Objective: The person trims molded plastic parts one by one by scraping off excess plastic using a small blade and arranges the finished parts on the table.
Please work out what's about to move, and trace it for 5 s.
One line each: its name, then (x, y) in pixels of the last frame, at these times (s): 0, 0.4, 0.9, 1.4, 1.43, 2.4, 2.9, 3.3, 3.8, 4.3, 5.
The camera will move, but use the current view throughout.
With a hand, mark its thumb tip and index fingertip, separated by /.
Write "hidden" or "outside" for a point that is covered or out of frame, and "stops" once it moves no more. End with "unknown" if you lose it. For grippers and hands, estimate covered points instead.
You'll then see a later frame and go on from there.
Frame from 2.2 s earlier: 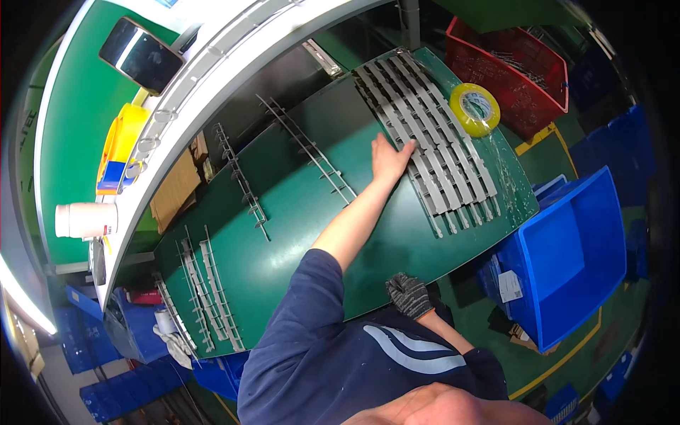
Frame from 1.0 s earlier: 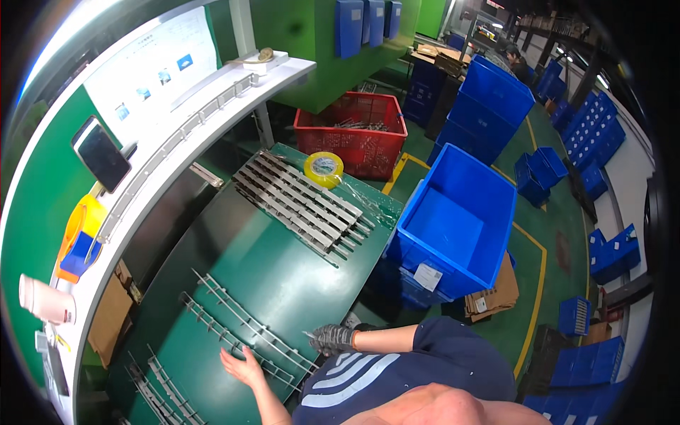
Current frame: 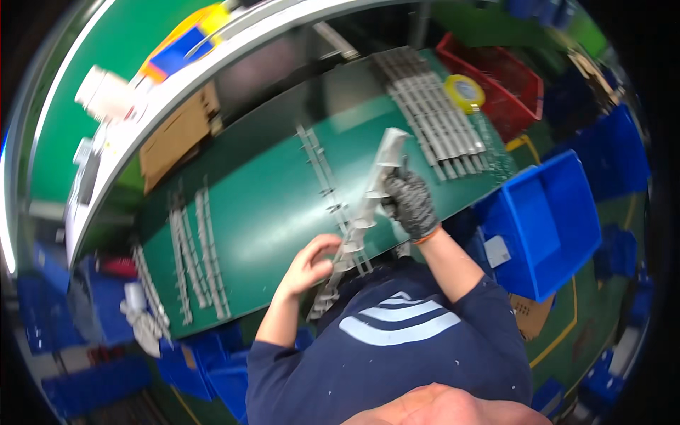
gray finned plastic strip: (362, 221) (314, 250) (323, 249) (327, 248) (327, 248) (327, 246) (336, 247) (344, 248) (351, 222) (360, 221) (339, 223)
small trimming blade: (372, 206) (371, 186) (355, 220) (357, 229) (358, 229) (375, 208) (360, 221) (363, 221) (366, 220) (368, 220) (363, 215)
right hand: (383, 183)/(381, 181) (371, 197)/(365, 203) (366, 220)/(367, 223) (370, 235)/(371, 229) (370, 235)/(370, 230) (379, 212)/(374, 212) (370, 228)/(374, 227) (377, 204)/(362, 207) (393, 187)/(384, 200) (375, 223)/(366, 221) (372, 223)/(370, 224)

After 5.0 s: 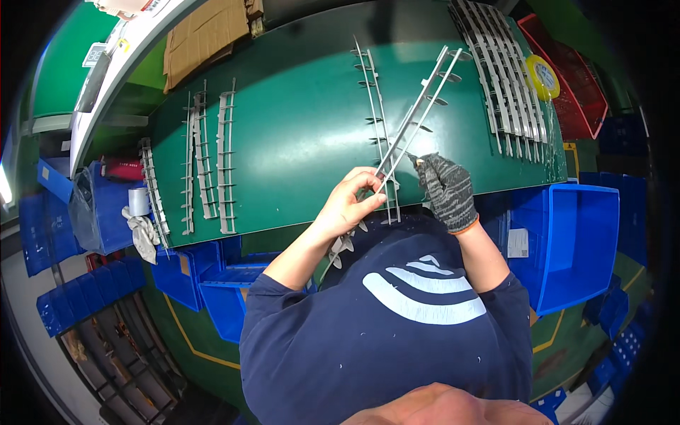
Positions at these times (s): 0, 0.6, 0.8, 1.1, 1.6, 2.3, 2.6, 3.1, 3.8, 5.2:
gray finned plastic strip: (391, 161) (411, 148) (417, 155) (401, 117) (409, 127) (394, 127) (371, 131) (356, 137) (360, 123) (360, 123)
gray finned plastic strip: (379, 127) (379, 127) (379, 127) (379, 127) (379, 127) (379, 127) (379, 127) (379, 127) (378, 154) (344, 224)
small trimming blade: (414, 159) (400, 171) (402, 170) (406, 167) (388, 182) (399, 128) (380, 180) (395, 154) hidden (388, 179)
left hand: (384, 200)/(379, 192) (390, 196)/(388, 181) (375, 195)/(374, 167) (360, 182)/(371, 185) (369, 176)/(368, 181) (365, 182)/(372, 172) (330, 168)/(360, 169) (327, 165)/(354, 164) (299, 105)/(309, 96) (375, 166)/(381, 179)
right hand: (422, 171)/(418, 172) (407, 173)/(406, 166) (422, 160)/(418, 161) (415, 173)/(411, 163) (397, 198)/(394, 206) (403, 136)/(399, 136) (389, 185)/(388, 182) (395, 166)/(399, 158) (421, 187)/(404, 176) (392, 191)/(394, 188)

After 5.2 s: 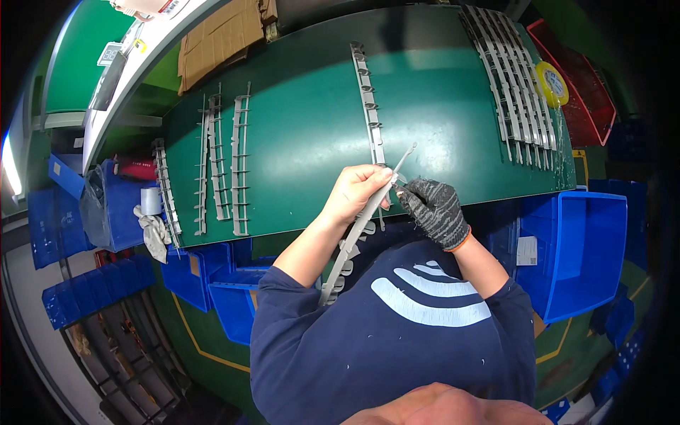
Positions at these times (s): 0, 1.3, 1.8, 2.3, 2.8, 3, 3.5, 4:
gray finned plastic strip: (357, 228) (382, 156) (204, 160) (400, 132) (389, 165) (389, 176) stops
small trimming blade: (401, 184) hidden (434, 147) (432, 145) (430, 143) (429, 141) (414, 160) (419, 163)
left hand: (388, 171)/(394, 184) (377, 166)/(370, 165) (96, 176)/(112, 171) (240, 154)/(263, 181) (379, 142)/(397, 167) (391, 143)/(407, 172) (385, 150)/(400, 173) (379, 152)/(395, 167)
right hand: (404, 196)/(406, 193) (383, 180)/(381, 177) (418, 163)/(413, 163) (463, 129)/(457, 131) (420, 147)/(416, 139) (433, 150)/(431, 146) (426, 168)/(427, 162) (428, 172)/(427, 163)

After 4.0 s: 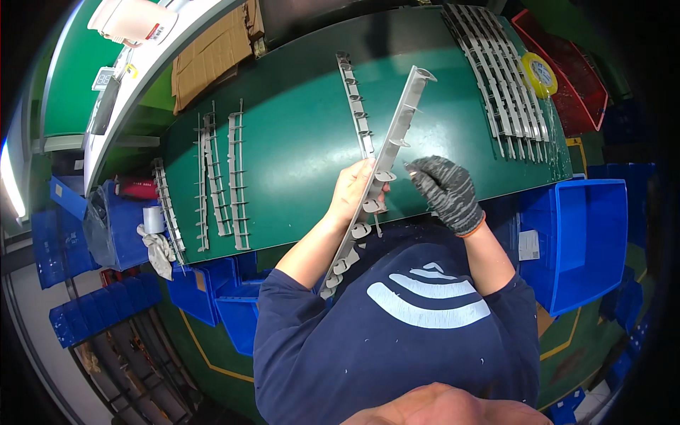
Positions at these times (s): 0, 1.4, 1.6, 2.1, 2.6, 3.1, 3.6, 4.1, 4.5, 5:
gray finned plastic strip: (375, 183) (371, 193) (377, 190) (380, 194) (378, 189) (436, 151) (405, 132) (410, 132) (392, 134) (421, 132)
small trimming blade: (409, 168) (416, 168) (413, 166) (409, 162) (433, 147) (511, 106) (410, 174) (402, 177) (417, 165) (428, 155)
left hand: (369, 160)/(386, 174) (368, 164)/(386, 173) (376, 165)/(382, 181) (382, 169)/(386, 182) (378, 168)/(379, 183) (353, 205)/(359, 212) (359, 183)/(368, 200) (375, 181)/(386, 192) (383, 185)/(377, 191) (373, 183)/(359, 166)
right hand: (418, 176)/(417, 168) (426, 178)/(425, 170) (425, 173)/(420, 174) (417, 174)/(415, 169) (428, 162)/(420, 166) (516, 111)/(509, 106) (416, 181)/(412, 177) (411, 191)/(407, 186) (419, 185)/(413, 194) (425, 169)/(429, 155)

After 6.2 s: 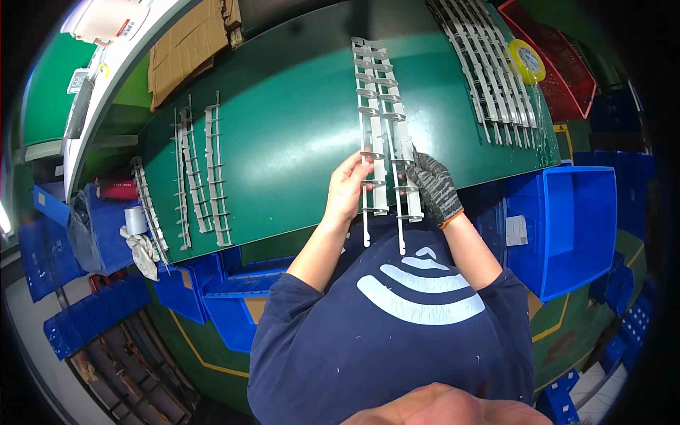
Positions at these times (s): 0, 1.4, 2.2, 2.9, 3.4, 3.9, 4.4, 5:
gray finned plastic strip: (372, 133) (384, 140) (385, 125) (432, 69) (454, 62) stops
gray finned plastic strip: (399, 136) (407, 144) (394, 124) (440, 70) (459, 60) stops
small trimming blade: (413, 152) (418, 153) (436, 166) (448, 176) (428, 166) (370, 171) hidden hidden
gray finned plastic strip: (216, 173) (216, 173) (216, 173) (216, 173) (216, 173) (253, 163) (336, 138) (336, 138)
left hand: (367, 163)/(370, 151) (375, 164)/(382, 155) (388, 164)/(385, 155) (435, 80)/(424, 73) (320, 94)/(304, 85) (265, 167)/(255, 169) (217, 185)/(199, 180) (173, 217)/(166, 218)
right hand: (407, 170)/(403, 164) (415, 171)/(409, 167) (401, 166)/(411, 146) (448, 179)/(450, 173) (430, 176)/(431, 170) (376, 177)/(376, 169) (365, 172)/(367, 160) (381, 170)/(381, 161)

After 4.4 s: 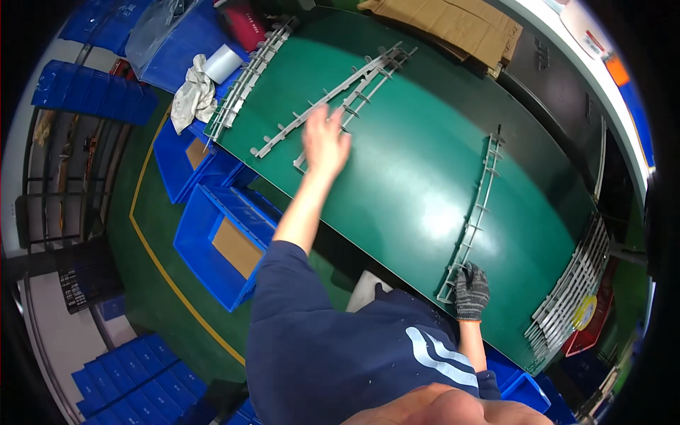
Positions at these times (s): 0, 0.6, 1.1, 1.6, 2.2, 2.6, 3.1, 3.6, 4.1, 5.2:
small trimming blade: hidden hidden hidden hidden hidden hidden (468, 239) hidden hidden (459, 277)
gray finned plastic strip: hidden (250, 77) (263, 74) (293, 66) (398, 113) (397, 118) (476, 222) (496, 239) (492, 234) (452, 237)
gray finned plastic strip: hidden (245, 76) (257, 72) (287, 65) (394, 115) (393, 119) (484, 221) (469, 212) (388, 153) (388, 153)
left hand: (352, 138)/(344, 115) (267, 104)/(260, 96) (243, 120)/(238, 119) (268, 103)/(260, 107) (359, 139)/(340, 128) (376, 153)/(365, 134) (430, 254)/(429, 243) (426, 219)/(422, 226) (401, 170)/(401, 155) (469, 226)/(465, 216)
right hand: (462, 274)/(469, 266) (466, 279)/(471, 273) (463, 277)/(466, 274) (458, 282)/(460, 279) (454, 285)/(455, 281) (454, 285)/(457, 280) (478, 246)/(478, 240) (487, 250)/(485, 244) (474, 254)/(472, 248) (456, 292)/(465, 279)

